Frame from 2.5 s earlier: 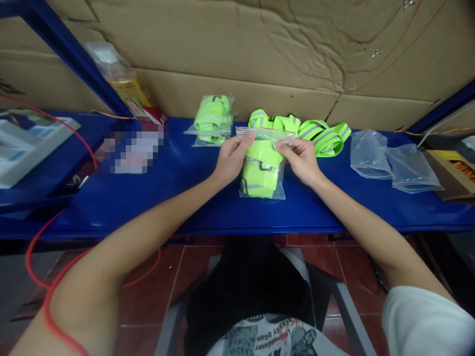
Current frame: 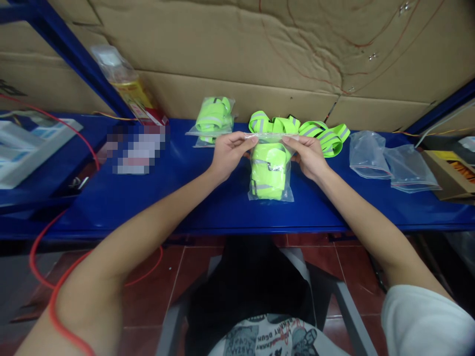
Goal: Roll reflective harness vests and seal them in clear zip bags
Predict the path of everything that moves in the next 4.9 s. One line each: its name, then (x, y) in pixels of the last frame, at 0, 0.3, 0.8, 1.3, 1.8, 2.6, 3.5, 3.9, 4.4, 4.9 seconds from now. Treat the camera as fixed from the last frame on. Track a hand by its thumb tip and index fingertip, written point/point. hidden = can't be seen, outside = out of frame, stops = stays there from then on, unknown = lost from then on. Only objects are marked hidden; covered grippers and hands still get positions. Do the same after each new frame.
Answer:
rolled neon vest in a clear zip bag: (270, 169) (271, 170) (273, 173) (273, 174) (276, 181) (274, 189) (271, 190) (271, 198) stops
left hand: (261, 139)/(257, 140) (260, 137)/(257, 143) (260, 135)/(255, 142) (264, 138)/(257, 143) (268, 149)/(259, 151) (271, 160)/(265, 160) (266, 163)/(262, 162) (267, 172)/(264, 170) (266, 169)/(260, 170) (269, 171)/(259, 171)
right hand: (281, 138)/(280, 141) (280, 139)/(283, 141) (277, 141)/(280, 142) (277, 144)/(279, 144) (273, 150)/(276, 149) (269, 160)/(271, 158) (269, 161)/(270, 161) (267, 170)/(268, 169) stops

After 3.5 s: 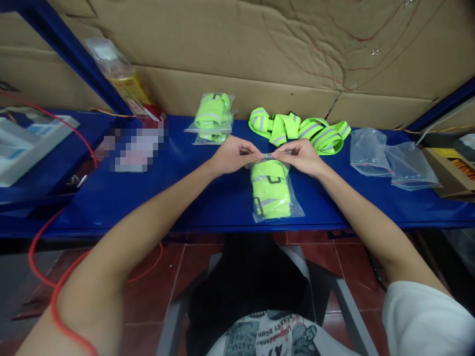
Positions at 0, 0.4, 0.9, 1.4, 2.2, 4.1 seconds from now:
rolled neon vest in a clear zip bag: (272, 188) (272, 195) (269, 196) (269, 195) (267, 198) (256, 139)
left hand: (266, 160)/(262, 160) (267, 170)/(264, 168) (266, 166)/(260, 167) (269, 169)/(259, 169) (270, 165)/(259, 168) (252, 139)/(258, 125)
right hand: (270, 159)/(271, 158) (267, 167)/(268, 167) (269, 165)/(269, 166) (268, 164)/(268, 164) (268, 161)/(267, 162) (265, 169)/(267, 127)

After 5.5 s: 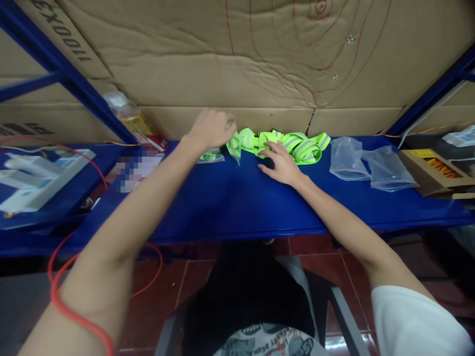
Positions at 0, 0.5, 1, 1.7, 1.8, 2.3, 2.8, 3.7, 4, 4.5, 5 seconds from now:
rolled neon vest in a clear zip bag: hidden (237, 139) (226, 141) stops
neon reflective harness vest: (262, 141) (262, 141) (262, 141) (262, 141) (262, 141) (262, 141) (262, 141) (268, 145) (288, 135) (302, 126) (256, 155)
empty clear zip bag: (347, 159) (347, 159) (347, 159) (287, 132) (261, 144) (230, 122) (242, 138) (242, 129) (237, 127) (256, 159) (244, 169)
right hand: (260, 166)/(257, 156) (270, 159)/(271, 150) (311, 135)/(314, 131) (298, 129)/(293, 108) (273, 148)/(267, 122) (267, 157)/(265, 153) (268, 155)/(260, 143) (272, 145)/(268, 134) (294, 129)/(301, 112) (307, 119)/(322, 106) (252, 174)/(245, 165)

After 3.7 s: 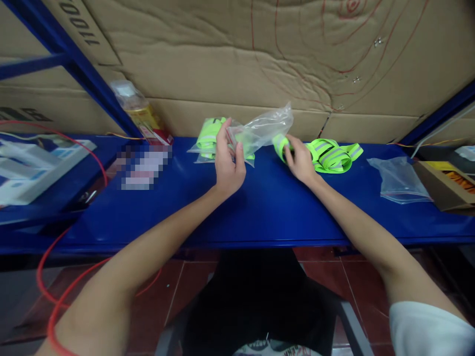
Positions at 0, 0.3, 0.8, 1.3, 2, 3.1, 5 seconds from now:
neon reflective harness vest: (284, 147) (304, 138) (326, 130) (276, 158) (293, 157) (276, 168) (274, 184)
empty clear zip bag: (263, 129) (257, 126) (269, 161) (272, 146) stops
left hand: (245, 147)/(233, 120) (236, 140)/(226, 117) (273, 188)/(283, 180) (245, 148)/(265, 154) (273, 182)/(282, 179) (276, 164)/(261, 155) (275, 170)/(259, 147)
right hand: (285, 147)/(281, 136) (309, 132)/(317, 115) (329, 123)/(345, 110) (266, 178)/(259, 167) (288, 147)/(302, 119) (296, 149)/(305, 135) (283, 181)/(292, 165)

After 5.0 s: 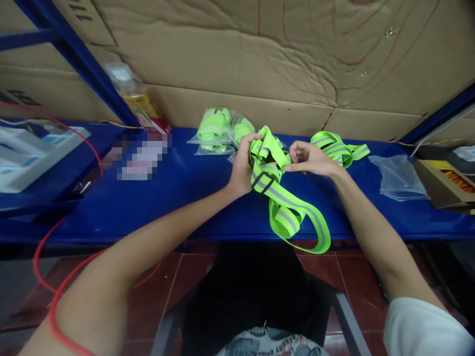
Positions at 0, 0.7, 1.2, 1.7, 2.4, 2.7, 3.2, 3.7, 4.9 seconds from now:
neon reflective harness vest: (276, 178) (302, 160) (306, 206) (271, 202) (271, 205) (272, 202) (272, 192) (279, 184) (273, 184)
left hand: (277, 164)/(261, 140) (278, 172)/(274, 142) (273, 185)/(284, 175) (262, 162)/(271, 155) (263, 178)/(271, 154) (268, 172)/(262, 158) (257, 149)/(250, 149) (242, 130)/(246, 137) (251, 126)/(254, 137)
right hand: (285, 175)/(293, 160) (317, 131)/(313, 134) (302, 180)/(294, 181) (275, 179)/(270, 168) (271, 175)/(272, 164) (279, 173)/(277, 160) (283, 161)/(283, 145) (320, 124)/(294, 129) (313, 127)/(306, 139)

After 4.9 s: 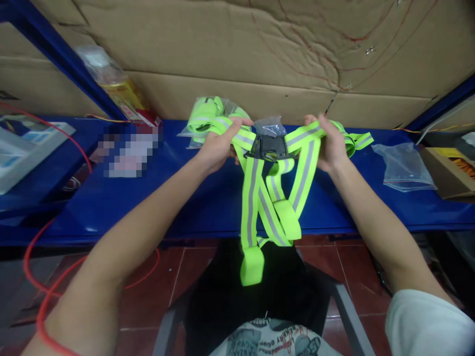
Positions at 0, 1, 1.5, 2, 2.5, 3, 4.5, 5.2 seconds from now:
neon reflective harness vest: (271, 178) (265, 175) (275, 186) (266, 174) (263, 170) (256, 179) (260, 194) (260, 194)
left hand: (245, 114)/(249, 128) (224, 103)/(238, 108) (238, 141)/(254, 141) (211, 102)/(229, 117) (205, 94)/(232, 114) (199, 88)/(205, 125) (262, 180)/(265, 164) (261, 166)/(264, 158)

